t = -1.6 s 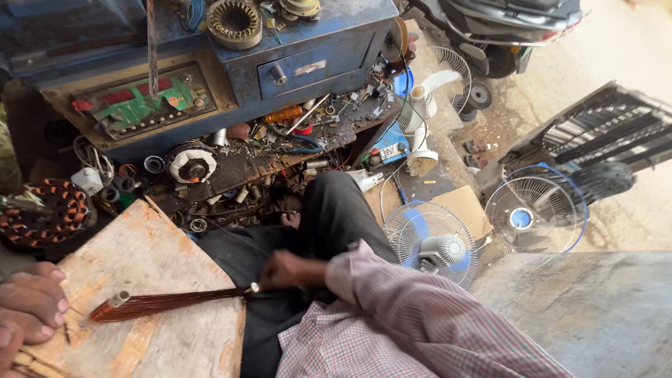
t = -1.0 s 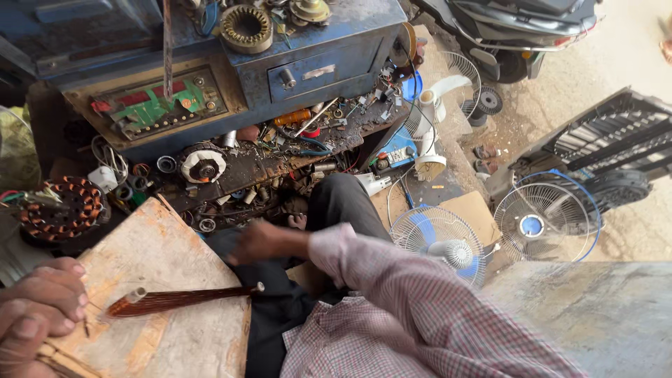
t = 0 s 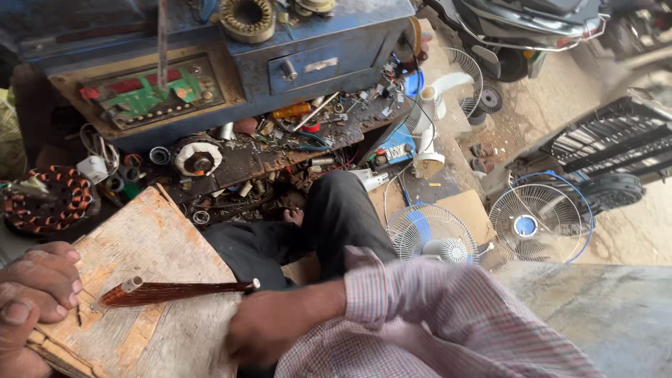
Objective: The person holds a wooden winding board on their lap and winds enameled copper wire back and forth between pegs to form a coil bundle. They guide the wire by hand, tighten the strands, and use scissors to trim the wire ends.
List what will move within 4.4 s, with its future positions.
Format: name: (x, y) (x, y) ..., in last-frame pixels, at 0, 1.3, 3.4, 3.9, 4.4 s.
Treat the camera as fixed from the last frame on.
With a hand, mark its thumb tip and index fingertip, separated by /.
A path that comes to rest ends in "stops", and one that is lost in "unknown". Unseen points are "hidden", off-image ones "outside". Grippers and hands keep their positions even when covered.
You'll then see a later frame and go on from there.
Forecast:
plywood winding board with pegs: (149, 289) (139, 319) stops
copper wire coil: (173, 291) (213, 262) (173, 278) (207, 266) (219, 264)
left hand: (28, 298)/(53, 309) (44, 275)/(85, 291) (50, 280)/(85, 298) (34, 280)/(75, 293) (32, 288)/(75, 299)
right hand: (251, 360)/(259, 348) (276, 310)/(280, 310) (229, 291)/(217, 293) (288, 316)/(287, 318) (264, 271)/(267, 267)

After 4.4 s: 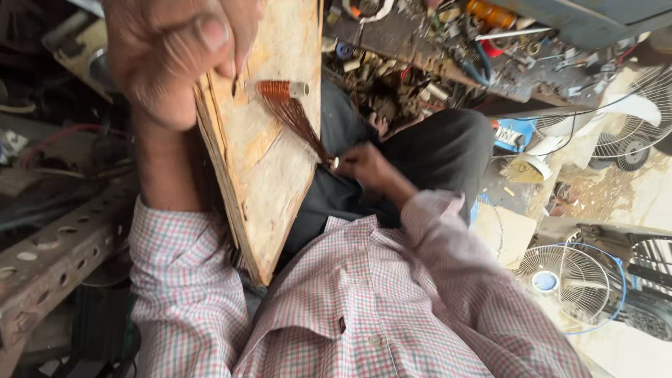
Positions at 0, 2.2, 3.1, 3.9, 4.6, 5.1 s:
plywood winding board with pegs: (267, 131) hidden (251, 139) (265, 134) (264, 136) (257, 132)
copper wire coil: (297, 121) (283, 117) (287, 122) (293, 115) (289, 115) (288, 121)
right hand: (331, 157)/(333, 155) (367, 160)/(364, 154) (321, 228)/(318, 228) (315, 184)/(312, 177) (324, 176)/(315, 167) (326, 217)/(324, 215)

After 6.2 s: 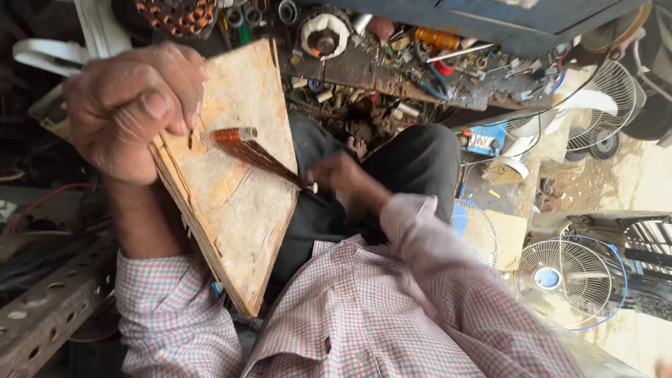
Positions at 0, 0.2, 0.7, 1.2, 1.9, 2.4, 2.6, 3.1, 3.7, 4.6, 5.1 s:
copper wire coil: (262, 159) (265, 158) (265, 156) (265, 159) (263, 158) (254, 157) (260, 155) (262, 151) (273, 149) (262, 152) (271, 151)
left hand: (159, 101)/(173, 127) (151, 95)/(170, 121) (156, 89)/(171, 118) (152, 100)/(174, 123) (164, 100)/(181, 123) (157, 87)/(175, 113) (153, 97)/(169, 123) (146, 80)/(169, 101) (169, 86)/(181, 108) (172, 93)/(191, 113) (163, 88)/(183, 109)
right hand: (309, 167)/(312, 167) (309, 232)/(307, 230) (307, 159)/(312, 158) (267, 82)/(273, 75) (271, 88)/(276, 88) (292, 232)/(278, 219) (259, 82)/(280, 82) (310, 255)/(298, 260) (315, 218)/(313, 216) (300, 221)/(303, 219) (317, 202)/(315, 203)

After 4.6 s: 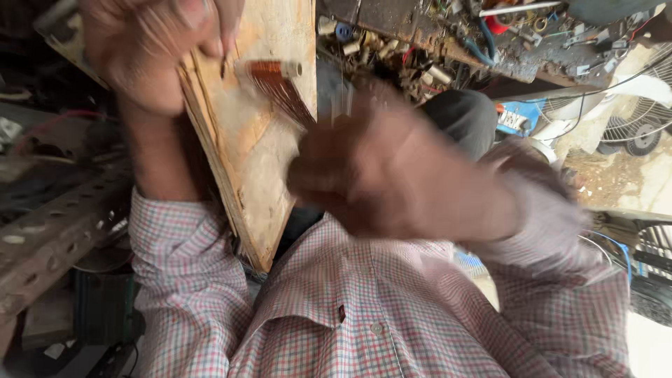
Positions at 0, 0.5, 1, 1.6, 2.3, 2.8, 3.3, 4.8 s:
left hand: (183, 1)/(205, 35) outside/(195, 28) outside/(204, 47) outside/(209, 41) outside/(199, 35) outside/(207, 40) (198, 2)/(219, 45) outside/(214, 30)
right hand: (320, 183)/(324, 181) (333, 164)/(330, 165) (326, 103)/(323, 96) (318, 39)/(323, 52) (331, 112)/(333, 114) (322, 36)/(323, 43) (320, 117)/(308, 105) (312, 31)/(325, 29)

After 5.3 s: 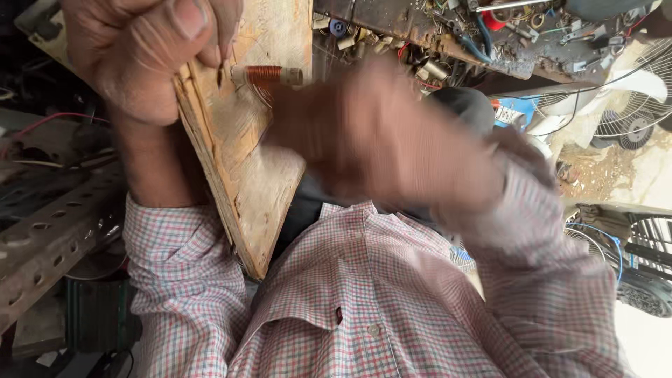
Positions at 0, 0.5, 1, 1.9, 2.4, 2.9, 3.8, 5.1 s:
plywood winding board with pegs: (250, 124) (243, 120) (249, 118) (253, 120) (249, 115) (244, 113) (256, 116) (263, 107)
copper wire coil: (267, 84) (282, 101) (283, 106) (271, 85) (286, 104) (282, 105) (283, 97) (289, 95)
left hand: (183, 4)/(199, 41) (151, 5)/(184, 49) (165, 4)/(188, 42) outside/(202, 30) outside/(203, 36) outside/(188, 34) outside/(208, 34) outside/(215, 37)
right hand: (320, 156)/(310, 145) (324, 188)/(326, 188) (322, 140)/(327, 137) (335, 140)/(327, 128) (331, 197)/(329, 194) (325, 146)/(327, 141) (339, 167)/(336, 161) (325, 191)/(329, 191)

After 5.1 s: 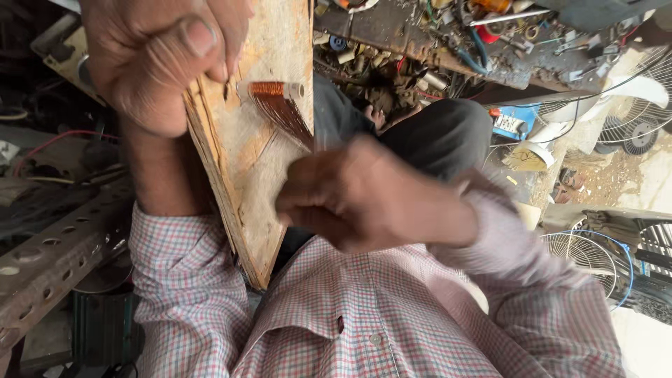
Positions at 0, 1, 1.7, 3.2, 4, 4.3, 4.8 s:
plywood winding board with pegs: (254, 132) (253, 138) (264, 134) (254, 135) (254, 126) (252, 125) (242, 124)
left hand: (194, 24)/(209, 70) (178, 36)/(198, 72) (173, 34)/(192, 70) (178, 25)/(197, 71) (166, 17)/(195, 61) (160, 15)/(192, 54) (131, 16)/(164, 52)
right hand: (321, 206)/(324, 206) (314, 135)/(317, 131) (328, 141)/(328, 139) (327, 164)/(326, 159) (360, 137)/(350, 140) (341, 134)/(342, 136) (389, 121)/(376, 134)

